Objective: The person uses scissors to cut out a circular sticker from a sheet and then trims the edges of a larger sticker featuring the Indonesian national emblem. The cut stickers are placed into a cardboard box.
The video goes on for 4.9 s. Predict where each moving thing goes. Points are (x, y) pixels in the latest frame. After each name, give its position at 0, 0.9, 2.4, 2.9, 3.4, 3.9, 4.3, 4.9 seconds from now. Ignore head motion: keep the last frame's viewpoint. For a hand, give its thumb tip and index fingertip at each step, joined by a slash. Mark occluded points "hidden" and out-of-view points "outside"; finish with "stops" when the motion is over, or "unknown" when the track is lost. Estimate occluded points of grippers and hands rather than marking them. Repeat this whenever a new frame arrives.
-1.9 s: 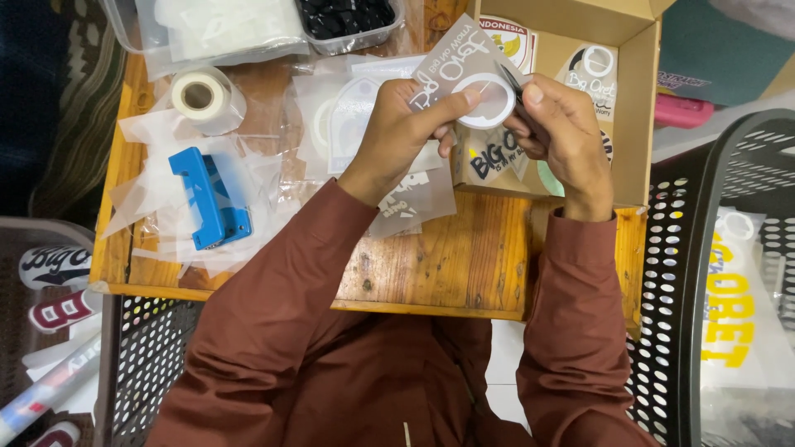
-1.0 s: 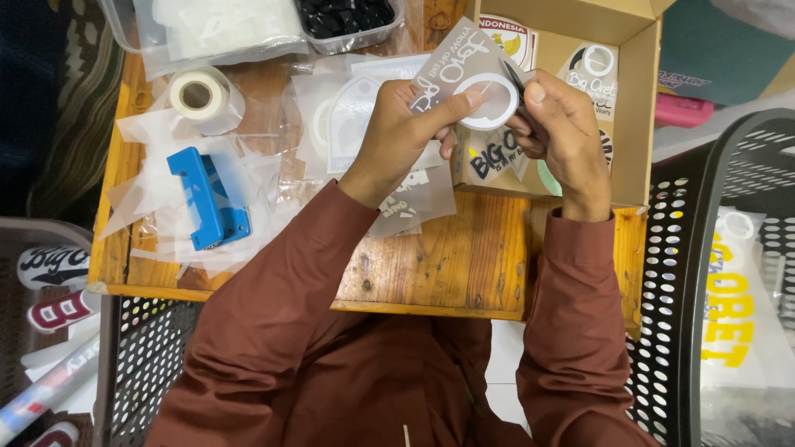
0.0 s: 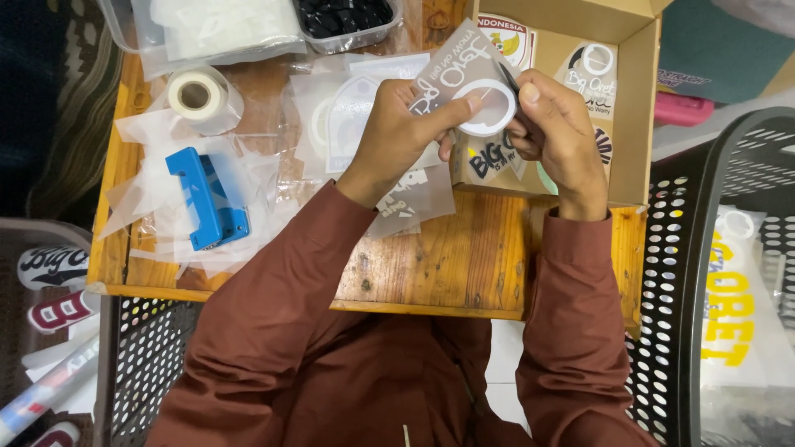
pink-handled thread snips: (523, 104) (519, 102) (515, 99) (514, 99) (513, 101) (526, 87) (577, 67) (587, 62)
translucent Big Oret sticker with white ring: (465, 82) (469, 96) (475, 106) (476, 111) (474, 113) (461, 86) (519, 63) (523, 51)
left hand: (480, 101)/(469, 122) (482, 101)/(485, 107) (485, 107)/(496, 96) (485, 113)/(492, 109) (482, 114)/(487, 110) (470, 88)/(472, 97) (422, 69)/(431, 99) (436, 119)/(434, 104)
right hand: (524, 88)/(517, 115) (520, 88)/(512, 119) (523, 88)/(510, 102) (518, 85)/(511, 105) (515, 88)/(504, 108) (548, 78)/(501, 82) (542, 62)/(559, 88) (557, 53)/(562, 68)

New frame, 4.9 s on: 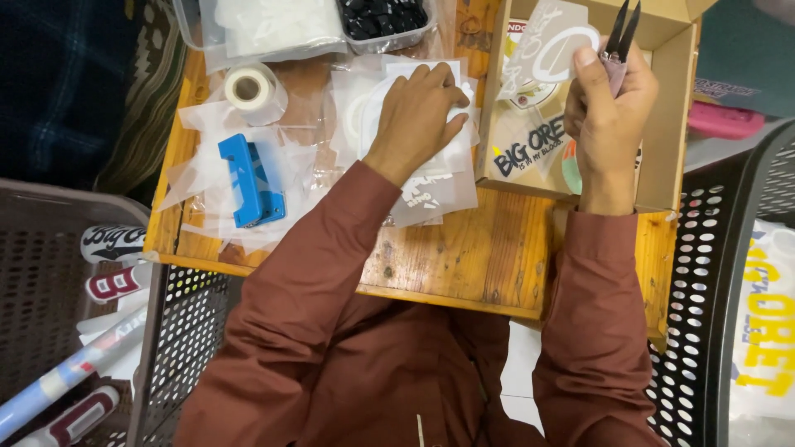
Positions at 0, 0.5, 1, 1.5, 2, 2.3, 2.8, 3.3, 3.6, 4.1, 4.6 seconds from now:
pink-handled thread snips: (614, 60) (606, 59) (608, 60) (606, 53) (605, 54) (593, 63) (582, 62) (581, 80) (567, 77) (580, 70) (575, 71)
translucent Big Oret sticker with white ring: (550, 50) (544, 54) (544, 51) (544, 54) (540, 50) (530, 55) (518, 61) (518, 70) (504, 69) (501, 77) (496, 77)
translucent film offcut: hidden hidden (461, 97) (444, 39) (200, 186) (227, 185) hidden hidden hidden hidden hidden
left hand: (465, 117)/(463, 103) (478, 124)/(476, 111) (478, 99)/(480, 100) (433, 47)/(432, 36) (190, 189)/(183, 176) (222, 186)/(220, 181) (229, 177)/(239, 167) (495, 95)/(489, 62) (480, 69)/(492, 79) (477, 85)/(494, 69) (484, 91)/outside
right hand: (583, 51)/(588, 67) (574, 51)/(581, 63) (576, 50)/(580, 59) (575, 47)/(591, 66) (572, 49)/(590, 71) (564, 56)/(576, 70) (546, 55)/(564, 75) (548, 71)/(564, 95) (537, 71)/(545, 85) (557, 90)/(541, 65) (531, 67)/(548, 49)

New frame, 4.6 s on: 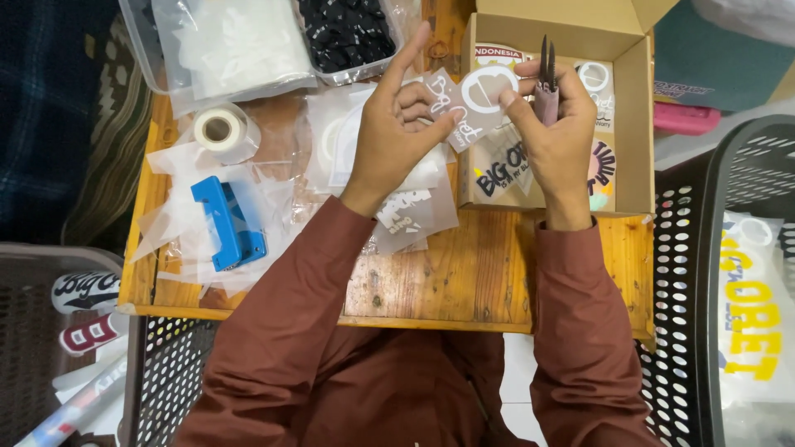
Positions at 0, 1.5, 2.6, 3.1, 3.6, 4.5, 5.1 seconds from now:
pink-handled thread snips: (547, 91) (542, 103) (677, 113) (677, 112) (678, 115) (677, 115) (684, 106)
translucent Big Oret sticker with white ring: (472, 102) (480, 107) (600, 90) stops
left hand: (461, 114)/(421, 28) (463, 124)/(482, 78) (578, 112)/(603, 72) (590, 111)/(579, 82) (560, 90)/(556, 103) (559, 189)/(586, 165) (576, 86)/(608, 55)
right hand: (504, 90)/(518, 71) (506, 105)/(511, 89) (655, 111)/(653, 109) (657, 108)/(657, 111) (656, 109)/(658, 110) (654, 109)/(658, 111) (660, 99)/(667, 99)

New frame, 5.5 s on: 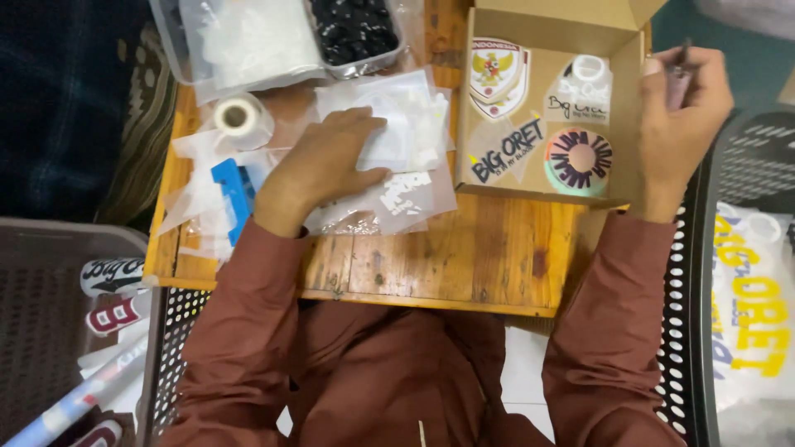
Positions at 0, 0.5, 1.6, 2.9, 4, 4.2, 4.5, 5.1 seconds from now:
pink-handled thread snips: (678, 77) (563, 62) (529, 79) (588, 70) (559, 94) (571, 81) (549, 86) (558, 84)
large Indonesia emblem sticker sheet: (388, 130) (365, 154) (415, 74) (487, 71) (460, 81) (441, 63) (443, 42) (458, 59)
left hand: (386, 174)/(384, 123) (354, 163)/(351, 159) (395, 64)/(399, 77) (432, 70)/(438, 28) (434, 94)/(441, 76) (427, 69)/(417, 42) (450, 70)/(434, 36) (476, 104)/(474, 87)
right hand: (657, 62)/(662, 64) (530, 55)/(538, 56) (505, 69)/(512, 89) (534, 72)/(574, 76) (507, 90)/(546, 86) (520, 81)/(556, 83) (498, 90)/(539, 93) (513, 81)/(541, 87)

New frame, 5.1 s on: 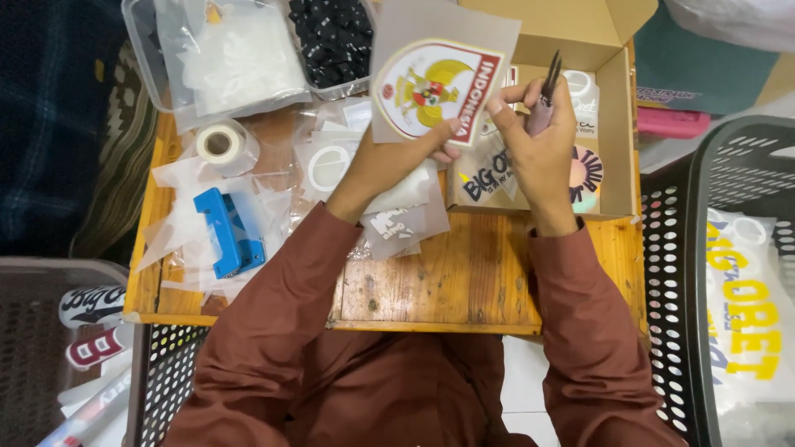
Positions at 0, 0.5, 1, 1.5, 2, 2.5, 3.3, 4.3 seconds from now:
pink-handled thread snips: (544, 103) (477, 132) (457, 151) (466, 148) stops
large Indonesia emblem sticker sheet: (439, 77) (371, 51) (380, 60) (391, 68) (394, 70) (394, 72) (397, 74) (402, 80)
left hand: (460, 126)/(457, 107) (423, 82)/(417, 75) (428, 88)/(415, 54) (435, 95)/(429, 61) (441, 98)/(442, 67) (439, 101)/(444, 69) (441, 101)/(446, 68) (446, 108)/(453, 73)
right hand: (497, 101)/(526, 106) (484, 108)/(462, 131) (464, 127)/(442, 144) (473, 126)/(449, 139) (477, 126)/(455, 139) (476, 127)/(458, 140) (476, 125)/(461, 142) (481, 127)/(465, 142)

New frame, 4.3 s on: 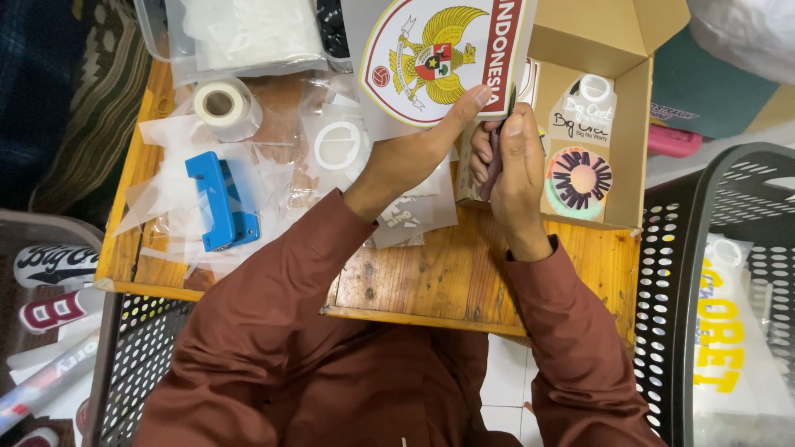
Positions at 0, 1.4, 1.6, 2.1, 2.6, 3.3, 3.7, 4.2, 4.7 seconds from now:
pink-handled thread snips: (499, 140) (502, 141) (503, 141) (505, 141) (509, 141) (511, 141) (512, 142) (510, 144) (564, 126)
large Indonesia emblem sticker sheet: (439, 57) (440, 60) (446, 65) (448, 68) (447, 72) (449, 74) (450, 76) (439, 68) (454, 73)
left hand: (484, 94)/(492, 57) (484, 98)/(490, 63) (501, 116)/(487, 64) (502, 121)/(485, 69) (503, 125)/(495, 76) (503, 128)/(496, 74) (501, 137)/(501, 82) (491, 106)/(494, 71) (497, 116)/(501, 96)
right hand: (515, 119)/(492, 134) (513, 114)/(495, 132) (520, 116)/(494, 120) (523, 120)/(496, 123) (528, 119)/(499, 120) (531, 121)/(499, 123) (532, 120)/(499, 122) (525, 118)/(492, 119) (537, 104)/(527, 105)

